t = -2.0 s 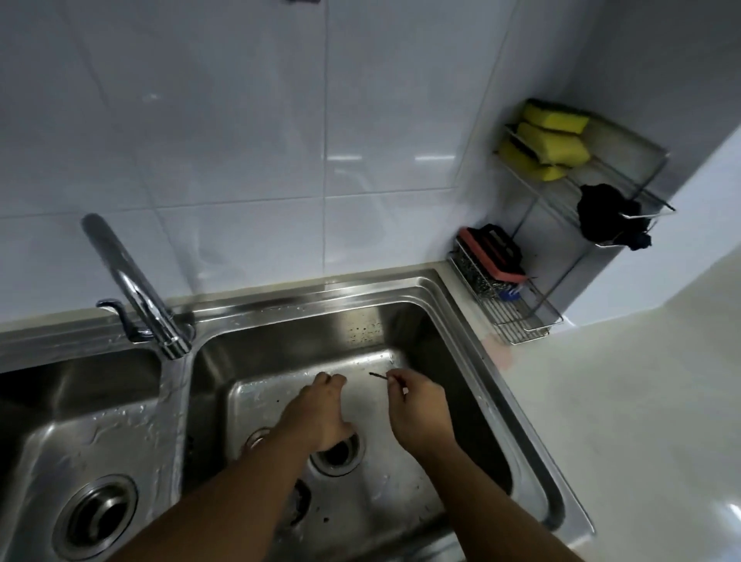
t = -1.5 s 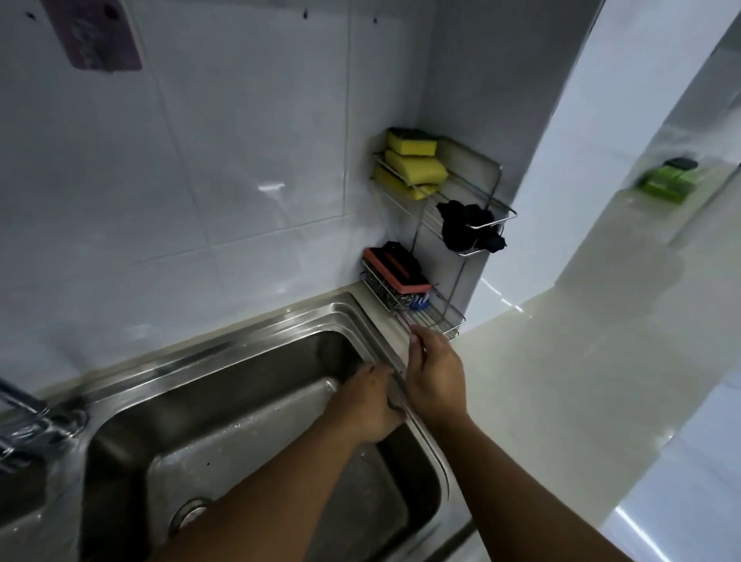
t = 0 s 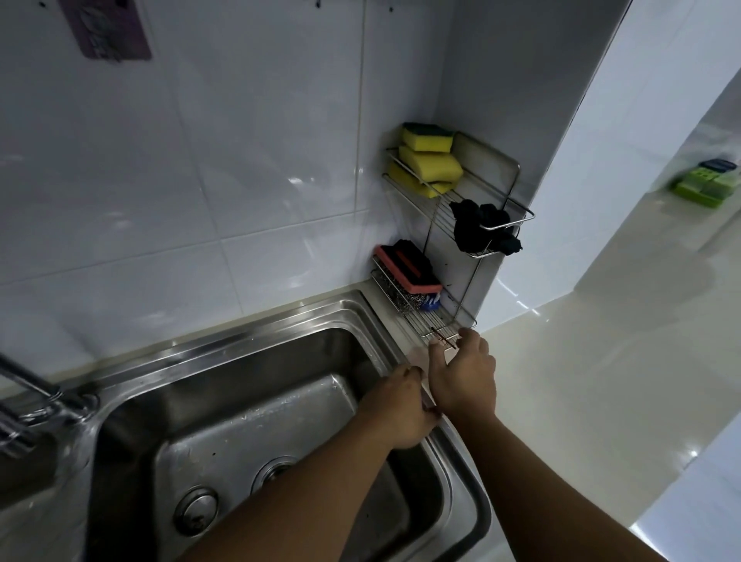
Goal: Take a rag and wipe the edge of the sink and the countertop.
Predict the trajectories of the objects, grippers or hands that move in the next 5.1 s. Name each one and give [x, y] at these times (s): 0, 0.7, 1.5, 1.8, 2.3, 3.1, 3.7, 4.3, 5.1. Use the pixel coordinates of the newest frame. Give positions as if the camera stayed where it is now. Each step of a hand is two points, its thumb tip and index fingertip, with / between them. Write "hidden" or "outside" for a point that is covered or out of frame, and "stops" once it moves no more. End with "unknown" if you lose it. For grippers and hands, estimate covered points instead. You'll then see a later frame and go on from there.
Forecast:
black rag: [483, 228] [483, 228] [483, 228] [474, 225] [466, 233] [469, 231] [434, 168] [292, 262] outside
left hand: [442, 410]/[425, 373] [312, 441]/[300, 392] [404, 305]/[385, 260] [444, 285]/[420, 244] [485, 244]/[464, 226] [473, 224]/[460, 222] [464, 178]/[438, 172] [230, 243]/[212, 227] outside
right hand: [434, 338]/[459, 328] [342, 357]/[381, 330] [413, 235]/[445, 223] [462, 223]/[493, 210] [506, 203]/[502, 202] [496, 200]/[502, 207] [478, 120]/[473, 106] [261, 213]/[232, 208] outside

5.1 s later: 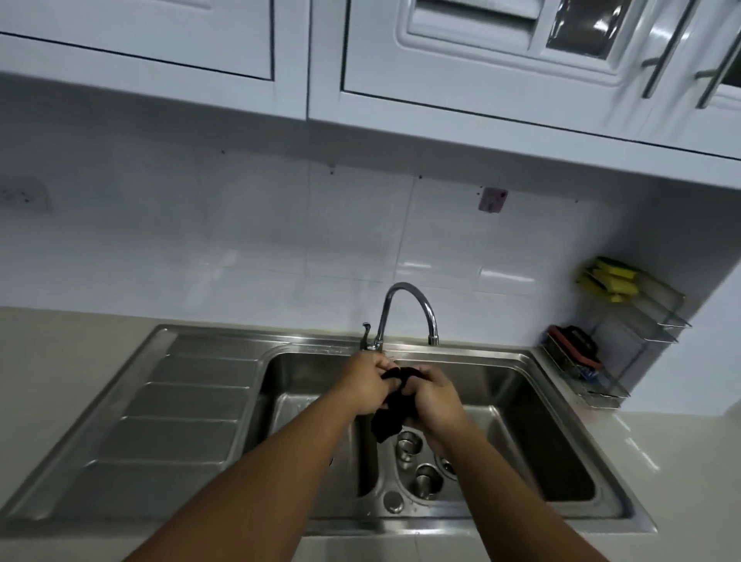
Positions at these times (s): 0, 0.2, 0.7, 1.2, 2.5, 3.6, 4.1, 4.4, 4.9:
black rag: [395, 403] [372, 392] [319, 377] [257, 408] [261, 353] [359, 367] [351, 369] [354, 379] [355, 396]
left hand: [395, 381]/[396, 374] [371, 373]/[371, 369] [311, 364]/[319, 356] [254, 393]/[256, 400] [256, 386]/[255, 367] [254, 387]/[251, 367] [254, 389]/[251, 368] [253, 390]/[251, 370] [287, 402]/[287, 380]
right hand: [407, 397]/[401, 379] [377, 392]/[378, 372] [320, 368]/[327, 355] [259, 412]/[255, 399] [273, 361]/[269, 350] [359, 383]/[360, 372] [360, 377]/[358, 377] [363, 387]/[359, 382] [364, 403]/[362, 388]

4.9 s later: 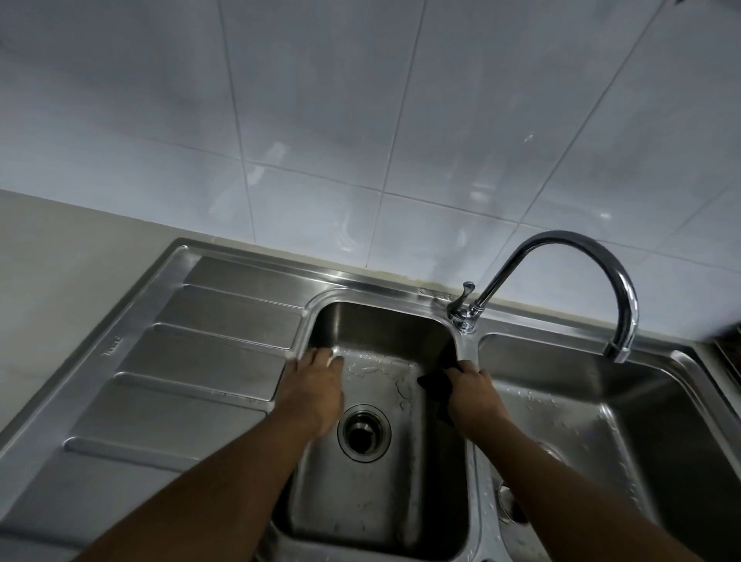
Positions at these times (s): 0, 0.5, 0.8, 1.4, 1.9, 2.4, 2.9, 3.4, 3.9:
black rag: [437, 387] [433, 507] [432, 490] [371, 554] [277, 541] [281, 546] [460, 468] [464, 415] [462, 353]
left hand: [340, 387]/[342, 349] [417, 427]/[423, 397] [412, 447]/[414, 414] [284, 458]/[294, 408] [260, 474]/[278, 410] [268, 467]/[282, 409] [272, 455]/[275, 415] [307, 426]/[292, 377] [315, 412]/[293, 372]
right hand: [447, 396]/[444, 371] [446, 494]/[433, 485] [443, 482]/[445, 471] [376, 550]/[377, 545] [276, 560]/[279, 527] outside/[285, 535] [471, 481]/[466, 451] [461, 419]/[460, 405] [470, 358]/[465, 354]

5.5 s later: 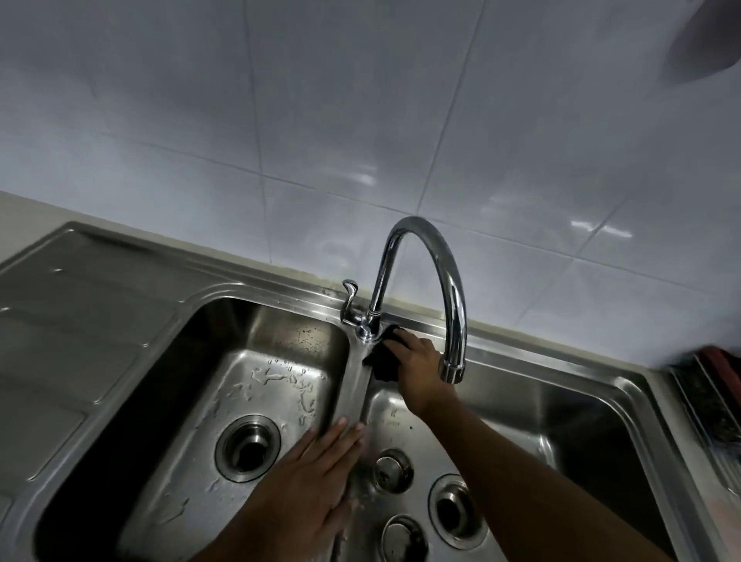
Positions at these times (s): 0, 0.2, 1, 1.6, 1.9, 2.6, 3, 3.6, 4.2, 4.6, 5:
black rag: hidden [412, 354] [568, 381] [565, 379] [555, 386] [587, 388] [607, 410] [637, 480] outside outside outside
left hand: [354, 511]/[359, 448] [362, 471]/[362, 418] [386, 421]/[379, 379] [400, 384]/[386, 358] [431, 381]/[430, 337] [540, 400]/[553, 357] [558, 412]/[571, 367] [521, 416]/[544, 367] [533, 454]/[556, 394] [634, 521]/[709, 501] [623, 540]/[705, 542]

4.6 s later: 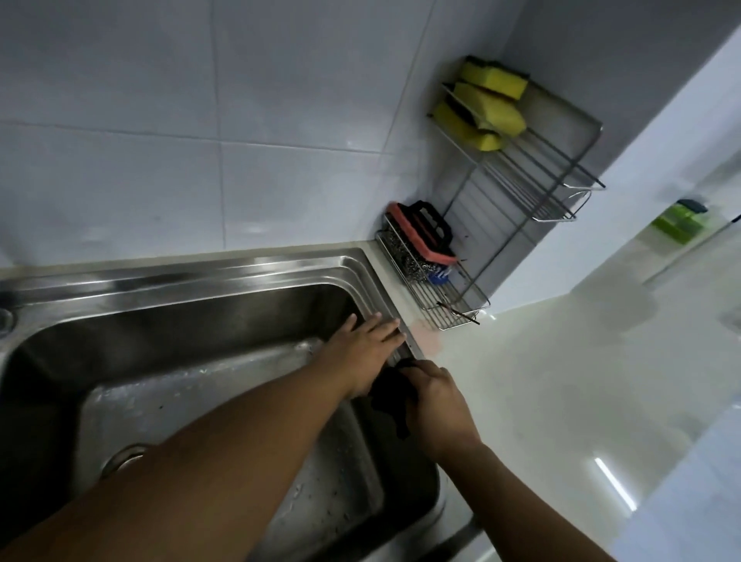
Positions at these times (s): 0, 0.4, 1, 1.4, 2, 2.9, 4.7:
black rag: [393, 394] [407, 436] [418, 553] outside outside outside [289, 379]
left hand: [365, 371]/[404, 324] [356, 392]/[405, 357] [348, 459]/[424, 442] [254, 494]/[319, 474] [214, 480]/[271, 460] outside [125, 375]/[102, 368]
right hand: [400, 395]/[391, 367] [426, 430]/[408, 405] [433, 545]/[419, 513] outside/[388, 531] outside outside [306, 367]/[296, 355]

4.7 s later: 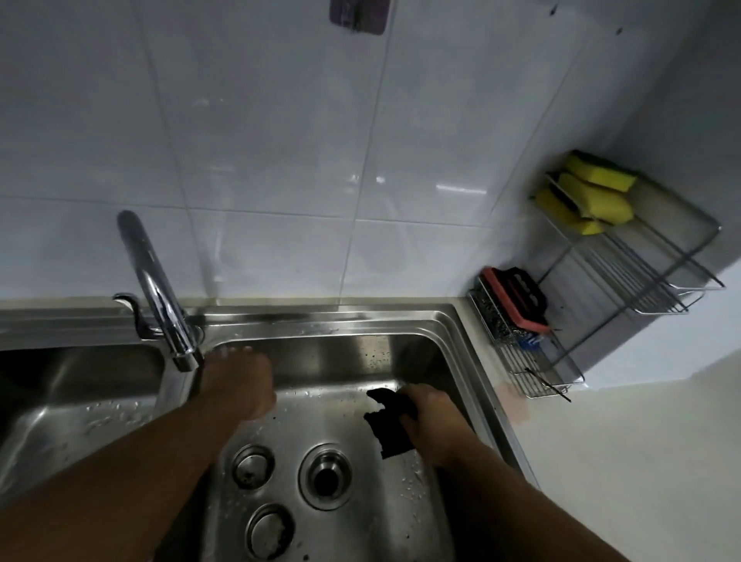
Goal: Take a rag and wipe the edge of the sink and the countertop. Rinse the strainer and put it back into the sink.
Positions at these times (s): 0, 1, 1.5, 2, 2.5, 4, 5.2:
black rag: [390, 421] [393, 427] outside outside outside [722, 278] hidden
chrome faucet lever: [132, 312] [132, 312] [132, 312] [132, 312] [132, 312] [132, 312] [132, 328]
left hand: [269, 391]/[253, 382] [399, 372]/[425, 299] [649, 254]/[634, 254] [734, 238]/outside [670, 255]/[683, 244] [315, 381]/[323, 321] [119, 361]/[115, 280]
right hand: [400, 411]/[392, 398] [463, 365]/[428, 290] [667, 304]/[670, 280] outside [680, 259]/[653, 246] [334, 335]/[322, 310] [212, 438]/[215, 436]

